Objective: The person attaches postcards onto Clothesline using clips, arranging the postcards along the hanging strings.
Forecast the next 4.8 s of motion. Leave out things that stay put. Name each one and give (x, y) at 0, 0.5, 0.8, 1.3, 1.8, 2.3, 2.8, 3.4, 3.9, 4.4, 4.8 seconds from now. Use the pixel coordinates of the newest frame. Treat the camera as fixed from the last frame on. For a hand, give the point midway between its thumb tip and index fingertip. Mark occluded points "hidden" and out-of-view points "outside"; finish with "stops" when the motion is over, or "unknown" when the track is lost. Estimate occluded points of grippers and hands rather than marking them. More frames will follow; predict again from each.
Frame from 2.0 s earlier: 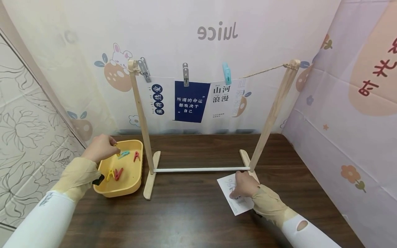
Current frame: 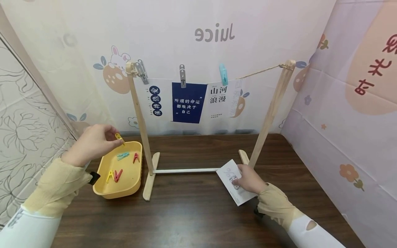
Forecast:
yellow plastic clip: (120, 139) (126, 137) (132, 136) (140, 134) (150, 131) (160, 129) (169, 126) (176, 121) (185, 119) (192, 115) (198, 108)
white Good Luck postcard: (236, 183) (234, 178) (234, 175) (234, 169) (235, 165) (237, 162) (239, 157) (240, 154) (241, 151) (241, 148) (244, 145)
left hand: (126, 140) (132, 138) (136, 138) (143, 137) (154, 133) (162, 130) (172, 126) (179, 123) (189, 120) (196, 114) (204, 107)
right hand: (240, 178) (238, 174) (239, 172) (239, 166) (241, 162) (245, 158) (246, 154) (248, 151) (249, 148) (253, 142) (257, 138)

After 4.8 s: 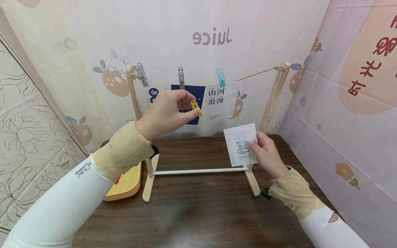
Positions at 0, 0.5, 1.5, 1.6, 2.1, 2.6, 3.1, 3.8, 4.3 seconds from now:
yellow plastic clip: (197, 109) (204, 99) (223, 88) (226, 87) (237, 83) (242, 78) (251, 73) (256, 68) (256, 67)
white Good Luck postcard: (242, 145) (245, 138) (248, 128) (250, 126) (253, 117) (257, 111) (259, 106) (261, 101) (260, 99)
left hand: (202, 108) (211, 98) (231, 86) (234, 85) (245, 80) (250, 75) (259, 70) (264, 63) (263, 61)
right hand: (254, 138) (257, 133) (263, 120) (264, 119) (269, 109) (274, 103) (277, 98) (279, 92) (278, 90)

